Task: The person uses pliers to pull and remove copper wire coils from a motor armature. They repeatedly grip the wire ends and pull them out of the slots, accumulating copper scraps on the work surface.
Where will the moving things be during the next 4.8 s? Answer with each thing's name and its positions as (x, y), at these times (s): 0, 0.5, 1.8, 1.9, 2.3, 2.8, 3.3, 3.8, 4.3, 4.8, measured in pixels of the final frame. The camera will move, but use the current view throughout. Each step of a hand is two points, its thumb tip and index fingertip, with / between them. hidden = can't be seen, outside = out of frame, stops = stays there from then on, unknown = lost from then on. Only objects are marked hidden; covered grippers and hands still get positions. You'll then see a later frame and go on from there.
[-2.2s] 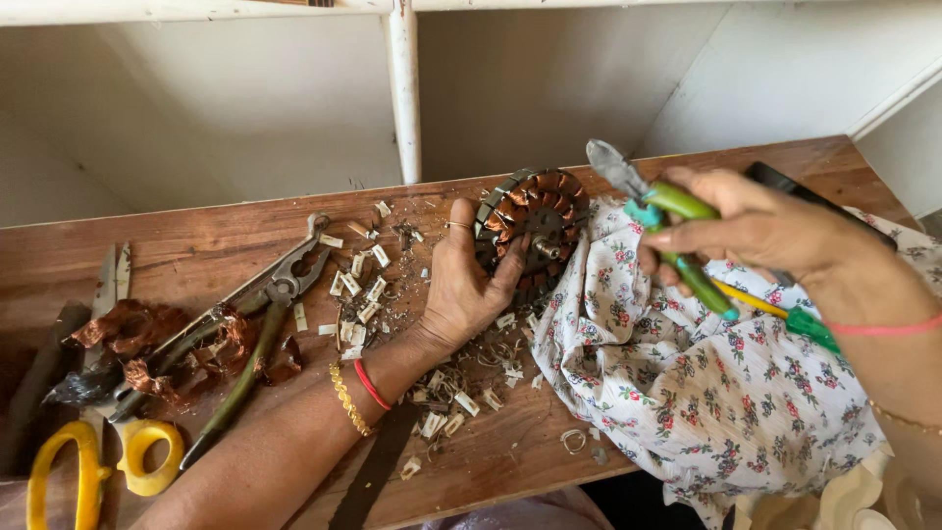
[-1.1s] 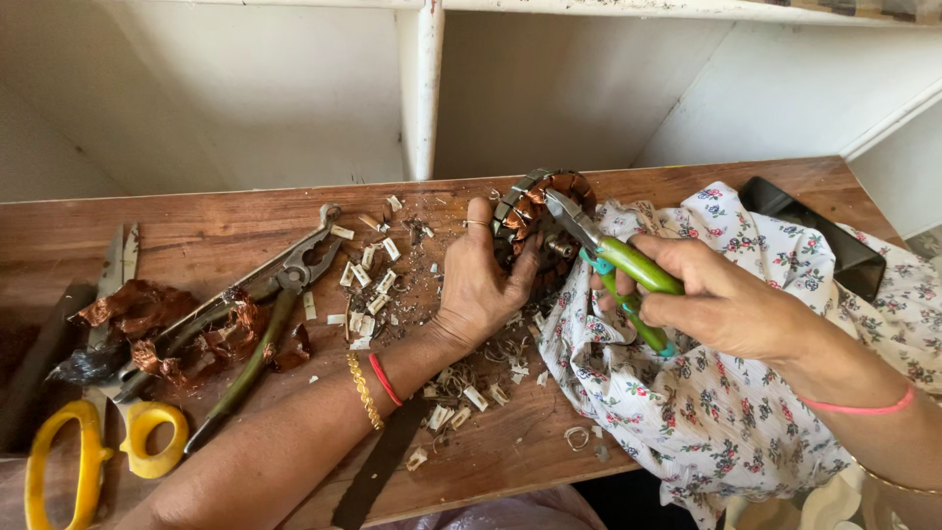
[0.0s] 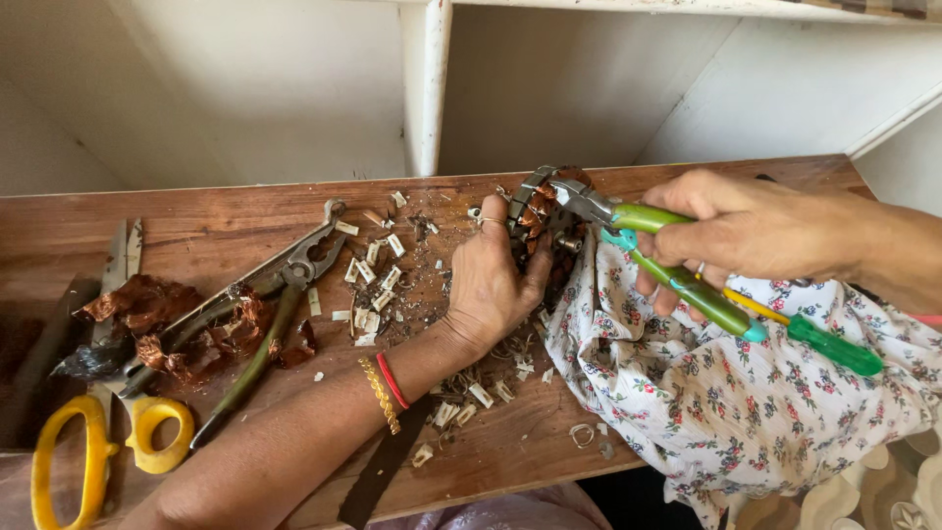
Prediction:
round motor armature with copper coils: (549, 225) (549, 225) (549, 228) (548, 229) (547, 232) (560, 237) (552, 231) (552, 231) (539, 231) (522, 238)
green-handled cutting pliers: (636, 236) (636, 245) (633, 240) (629, 242) (634, 235) (664, 199) (644, 194) (644, 176) (641, 180) (685, 170)
left hand: (540, 246)/(506, 215) (541, 244)/(505, 216) (540, 251)/(500, 206) (538, 247)/(502, 209) (531, 242)/(509, 197) (539, 249)/(528, 209) (537, 247)/(528, 203) (521, 261)/(497, 212) (527, 212)/(515, 186) (541, 227)/(534, 164)
right hand: (640, 248)/(646, 259) (680, 302)/(661, 282) (618, 262)/(612, 229) (616, 264)/(621, 266) (651, 247)/(621, 264) (676, 232)/(656, 186) (652, 222)/(632, 196) (647, 216)/(634, 188) (654, 230)/(638, 204) (692, 194)/(693, 167)

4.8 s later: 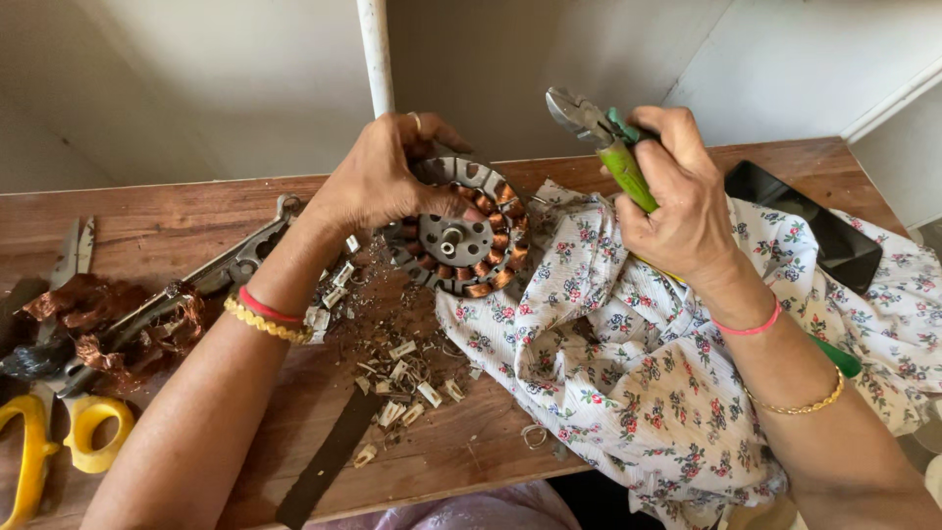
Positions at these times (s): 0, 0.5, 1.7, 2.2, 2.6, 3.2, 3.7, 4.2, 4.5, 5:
green-handled cutting pliers: (618, 152) (607, 186) (611, 241) (605, 245) (609, 242) (608, 245) (611, 244) (611, 251) (618, 250) (606, 250)
left hand: (470, 216)/(465, 151) (475, 189)/(446, 156) (475, 198)/(436, 164) (472, 196)/(435, 163) (476, 201)/(435, 168) (478, 200)/(439, 172) (479, 200)/(434, 178) (473, 201)/(436, 171) stops
right hand: (628, 178)/(624, 149) (644, 224)/(632, 189) (653, 282)/(661, 265) (647, 286)/(638, 255) (600, 282)/(621, 250) (589, 306)/(629, 274) (599, 275)/(626, 258) (656, 277)/(649, 272) (658, 288)/(633, 273) (660, 283)/(661, 271)

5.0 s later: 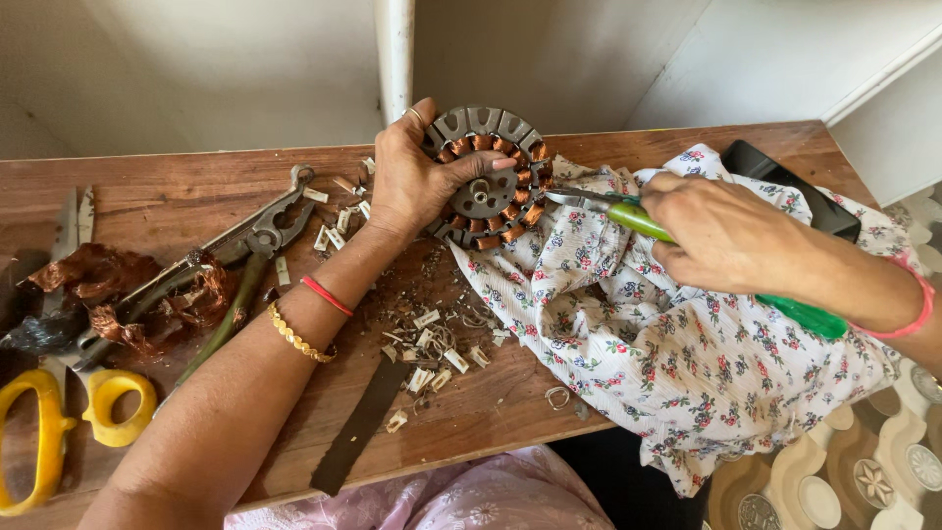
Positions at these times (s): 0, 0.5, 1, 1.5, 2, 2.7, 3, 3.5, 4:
right hand: (676, 241)/(676, 231) (663, 242)/(668, 236) (614, 241)/(653, 220) (602, 271)/(640, 247) (629, 264)/(640, 249) (610, 255)/(621, 213) (606, 295)/(649, 256) (598, 285)/(641, 253) (603, 276)/(647, 253)

